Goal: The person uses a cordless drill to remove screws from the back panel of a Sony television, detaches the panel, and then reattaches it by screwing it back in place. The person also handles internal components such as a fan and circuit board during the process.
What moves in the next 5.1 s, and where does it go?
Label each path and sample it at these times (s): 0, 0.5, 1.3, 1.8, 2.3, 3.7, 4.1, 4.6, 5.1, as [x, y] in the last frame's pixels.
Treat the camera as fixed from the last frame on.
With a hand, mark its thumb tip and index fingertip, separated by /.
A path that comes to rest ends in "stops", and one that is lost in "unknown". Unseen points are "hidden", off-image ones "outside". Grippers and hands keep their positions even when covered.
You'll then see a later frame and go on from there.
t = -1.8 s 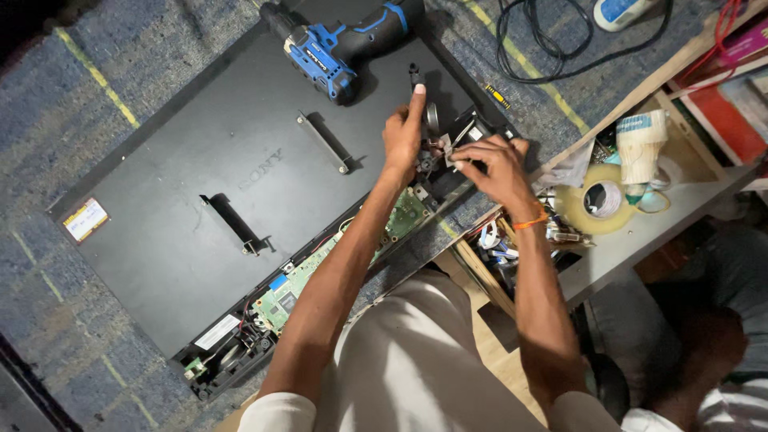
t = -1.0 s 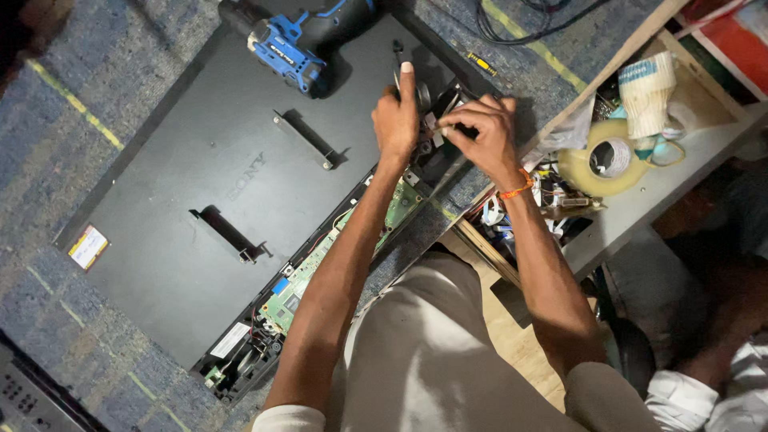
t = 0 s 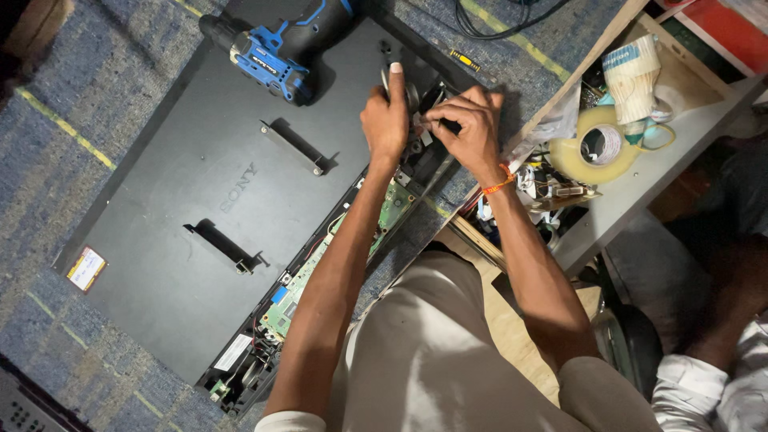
small black TV speaker: [406, 90] [405, 90] [404, 89] [404, 85] [403, 84] [416, 75] [425, 73] [442, 124] [439, 164]
left hand: [393, 68]/[396, 102] [394, 66]/[396, 101] [394, 66]/[396, 98] [394, 61]/[395, 97] [393, 62]/[396, 96] [413, 53]/[407, 87] [427, 61]/[412, 82] [411, 119]/[419, 128] [420, 210]/[416, 189]
right hand: [431, 126]/[428, 119] [428, 126]/[426, 120] [429, 123]/[428, 119] [436, 124]/[428, 119] [438, 128]/[435, 117] [442, 113]/[444, 105] [449, 117]/[443, 105] [471, 132]/[448, 106] [472, 145]/[463, 123]

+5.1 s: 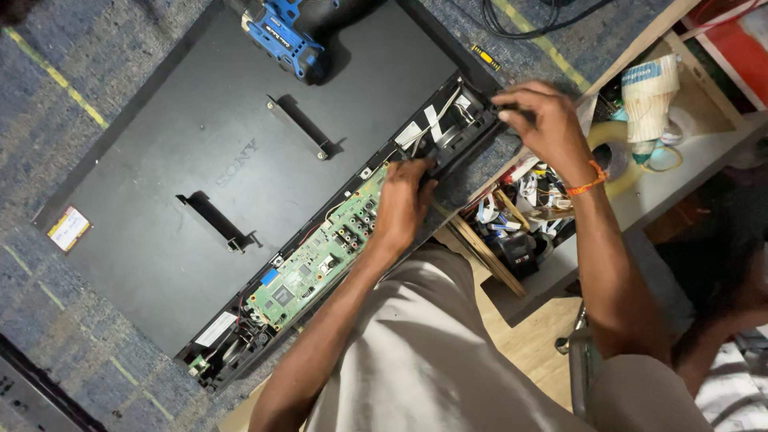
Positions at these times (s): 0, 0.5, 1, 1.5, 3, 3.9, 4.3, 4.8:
long black TV back cover panel: [30, 396] [30, 396] [30, 396] [30, 396] [30, 396] outside outside [253, 347]
small black TV speaker: [458, 138] [459, 145] [455, 151] [427, 150] hidden hidden [420, 191] [420, 191]
left hand: [433, 183]/[432, 161] [431, 190]/[431, 175] [451, 205]/[433, 179] [271, 236]/[270, 227] outside outside outside outside
right hand: [494, 122]/[489, 98] [499, 121]/[498, 109] [490, 113]/[488, 99] [423, 167]/[438, 156] [318, 426]/[310, 422] outside outside [314, 362]/[256, 398]

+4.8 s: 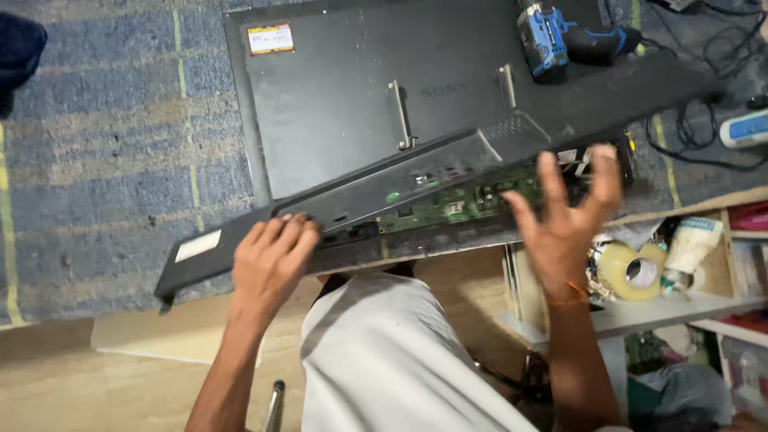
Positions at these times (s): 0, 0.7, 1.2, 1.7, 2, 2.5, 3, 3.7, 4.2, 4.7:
long black TV back cover panel: [438, 170] [522, 186] [501, 188] [498, 186] [489, 187] [490, 182] [496, 173] [467, 140] [454, 142] [471, 142]
left hand: [304, 240]/[307, 230] [410, 243]/[415, 226] [412, 228]/[418, 209] [415, 233]/[419, 211] [409, 233]/[414, 205] [406, 227]/[415, 202] [407, 222]/[412, 199] [406, 164]/[387, 148] [387, 156]/[371, 144] [399, 164]/[385, 153]
right hand: [507, 200]/[543, 161] [578, 189]/[564, 170] [570, 194]/[554, 178] [569, 196]/[554, 179] [564, 202]/[547, 188] [562, 203]/[543, 184] [569, 187]/[548, 172] [548, 146]/[560, 128] [540, 133]/[562, 120] [554, 136]/[559, 123]

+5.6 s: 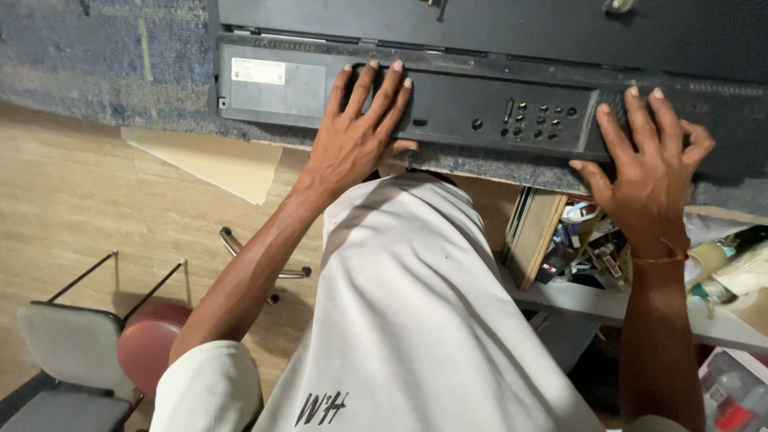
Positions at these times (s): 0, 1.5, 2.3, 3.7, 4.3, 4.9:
long black TV back cover panel: [486, 108] [474, 114] [376, 157] [520, 94] stops
left hand: [415, 148]/[406, 83] [233, 63]/[215, 49] [281, 152]/[266, 153] [670, 173]/[725, 88] [680, 171]/[728, 91] [230, 105]/[223, 105]

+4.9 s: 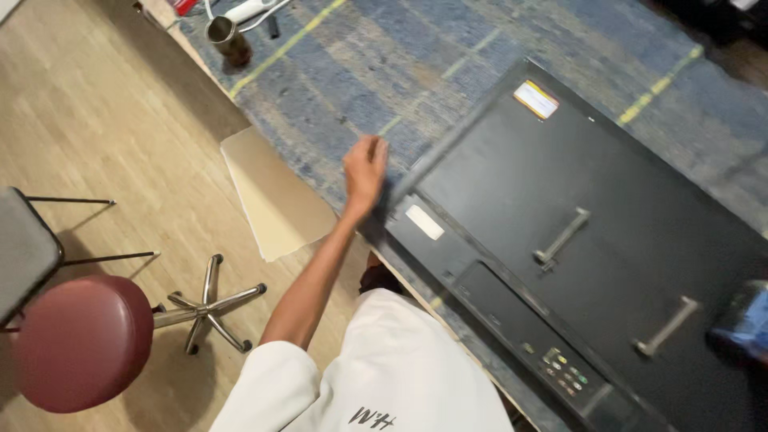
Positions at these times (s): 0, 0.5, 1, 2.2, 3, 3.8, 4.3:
blue and black cordless drill: [744, 330] [721, 427] [532, 404] outside [528, 376] [521, 391] [497, 394]
small screw: hidden [382, 126] [445, 170] [444, 207] hidden hidden hidden
left hand: [388, 150]/[383, 145] [383, 125]/[375, 119] [438, 159]/[443, 173] [437, 224]/[445, 236] [418, 177]/[428, 178] [410, 106]/[405, 100] [420, 70]/[424, 74]

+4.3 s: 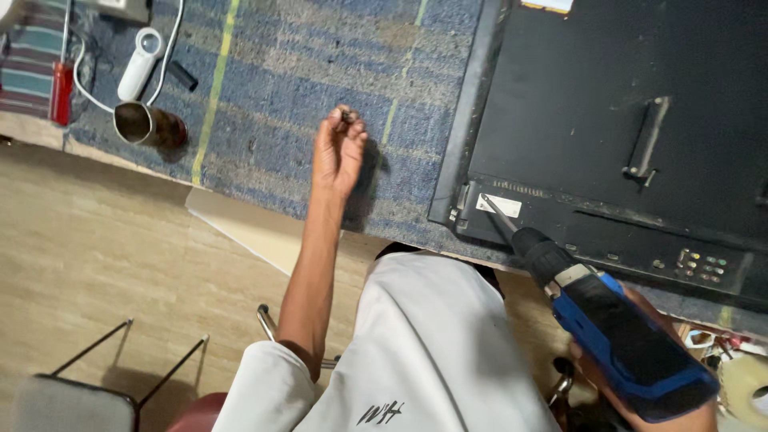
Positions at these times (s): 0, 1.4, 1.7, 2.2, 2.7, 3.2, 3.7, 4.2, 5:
blue and black cordless drill: [618, 336] [685, 391] [638, 377] [630, 343] [652, 293] [751, 360] outside outside outside
small screw: [347, 115] [578, 193] [539, 237] [534, 230] [560, 234] hidden hidden hidden hidden
small screw: hidden hidden hidden hidden hidden [537, 146] [637, 194] [654, 200] [653, 258]
left hand: [339, 112]/[344, 111] [522, 148]/[541, 157] [454, 122]/[471, 132] [475, 148]/[477, 148] [488, 160]/[494, 157] [529, 144]/[539, 147] [631, 185]/[633, 197] [650, 189]/[655, 202] [649, 263]/[660, 270]
right hand: [575, 351]/[594, 280] [625, 389]/[674, 353] [607, 391]/[646, 340] [612, 367]/[641, 311] [635, 320]/[636, 250] [692, 364]/[748, 304] [763, 396]/outside outside outside

